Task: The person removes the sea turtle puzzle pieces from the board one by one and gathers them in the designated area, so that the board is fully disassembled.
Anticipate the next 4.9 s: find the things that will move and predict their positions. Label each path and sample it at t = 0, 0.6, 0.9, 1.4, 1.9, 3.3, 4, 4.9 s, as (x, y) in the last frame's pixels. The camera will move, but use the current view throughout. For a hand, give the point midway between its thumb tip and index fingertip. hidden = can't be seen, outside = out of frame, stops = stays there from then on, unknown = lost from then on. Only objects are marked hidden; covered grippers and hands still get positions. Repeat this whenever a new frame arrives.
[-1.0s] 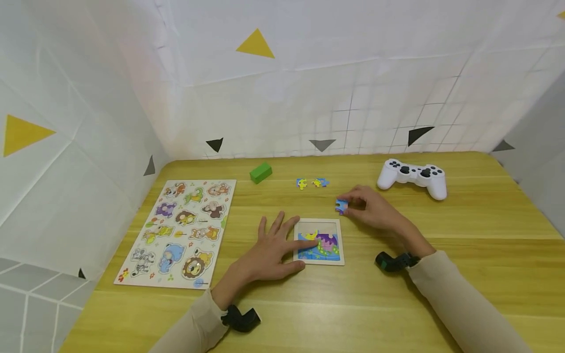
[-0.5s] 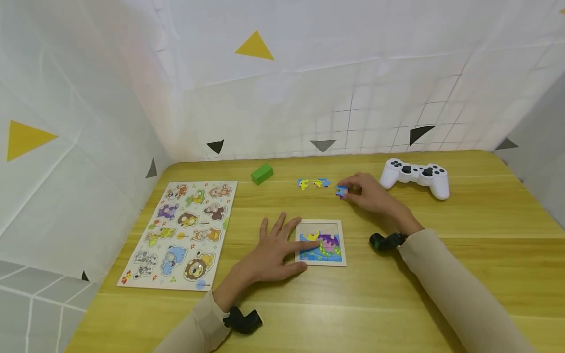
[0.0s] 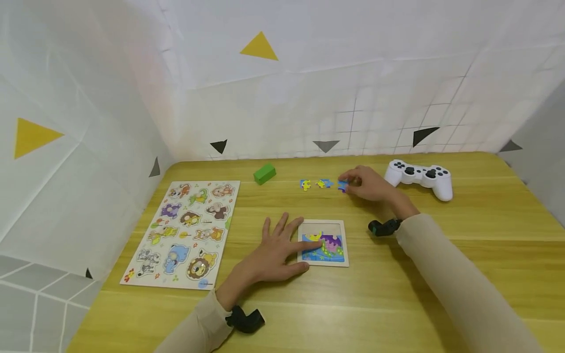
right hand: (347, 184) (347, 184) (348, 183) (347, 184) (328, 221) (319, 243) stops

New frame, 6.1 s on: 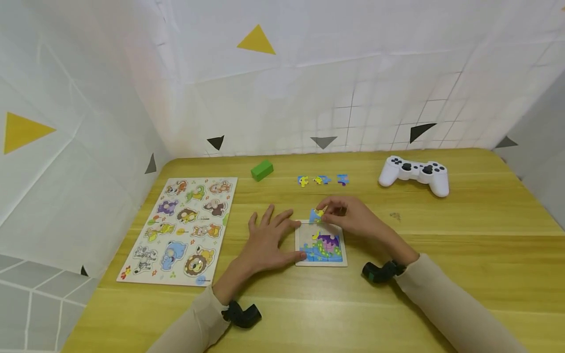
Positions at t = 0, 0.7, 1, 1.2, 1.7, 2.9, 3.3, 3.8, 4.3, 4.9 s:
blue and yellow edge puzzle piece: (316, 216) (308, 201) (306, 197) stops
right hand: (326, 215) (316, 200) (314, 196) (314, 196) (312, 195) (311, 197) (318, 204) (325, 236) stops

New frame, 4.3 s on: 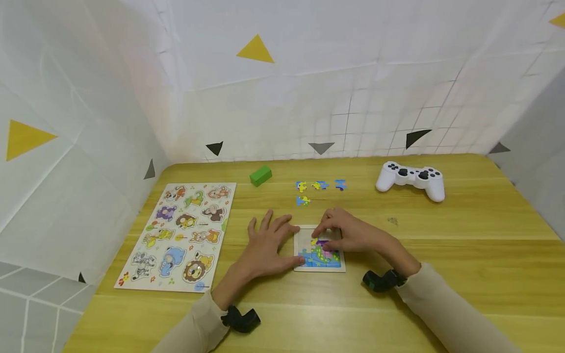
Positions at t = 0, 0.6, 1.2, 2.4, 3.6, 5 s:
green, yellow and purple puzzle piece: (318, 246) (318, 246) (318, 246) (317, 245) (318, 244) (329, 209)
right hand: (324, 244) (325, 244) (325, 246) (321, 246) (321, 245) (333, 209)

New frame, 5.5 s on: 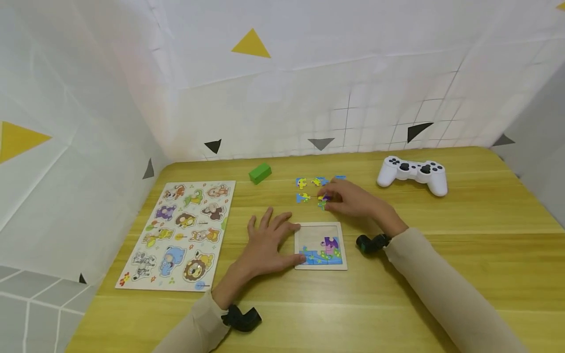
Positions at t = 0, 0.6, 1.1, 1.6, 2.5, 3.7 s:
right hand: (327, 202) (326, 198) (326, 196) (331, 201) (334, 245) (335, 247)

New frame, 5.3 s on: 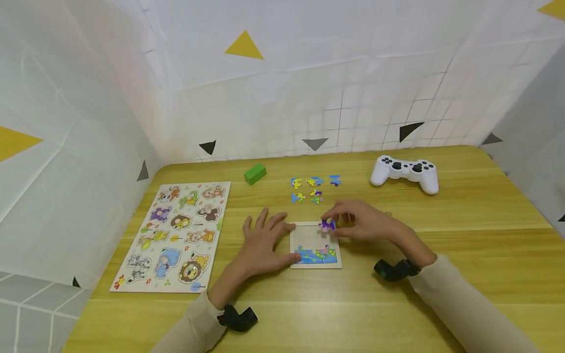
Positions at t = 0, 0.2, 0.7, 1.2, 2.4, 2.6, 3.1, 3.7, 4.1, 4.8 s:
purple and pink puzzle piece: (328, 226) (329, 221) (338, 214) (340, 207) (337, 196) stops
right hand: (333, 228) (335, 224) (344, 215) (346, 209) (342, 197) (342, 197) (343, 195) (326, 220) (311, 257) (310, 260)

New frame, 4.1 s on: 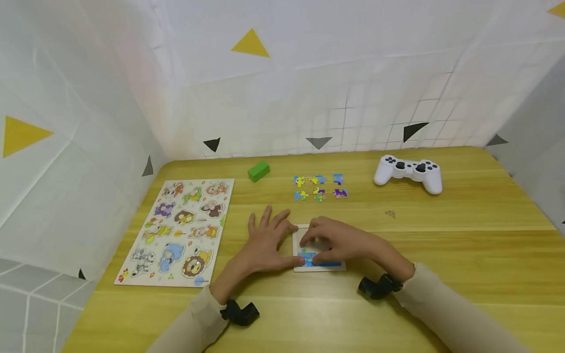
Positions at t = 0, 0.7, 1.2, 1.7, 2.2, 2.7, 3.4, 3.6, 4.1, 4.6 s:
blue water-pattern corner puzzle piece: (306, 258) (306, 258) (305, 259) (306, 259) (305, 259) (304, 259) (305, 242) (305, 226) (305, 215) (304, 215)
left hand: (307, 245) (303, 238) (301, 234) (302, 236) stops
right hand: (314, 254) (312, 257) (313, 257) (315, 258) (315, 258) (310, 255) (310, 236) (311, 222) (310, 210) (307, 216)

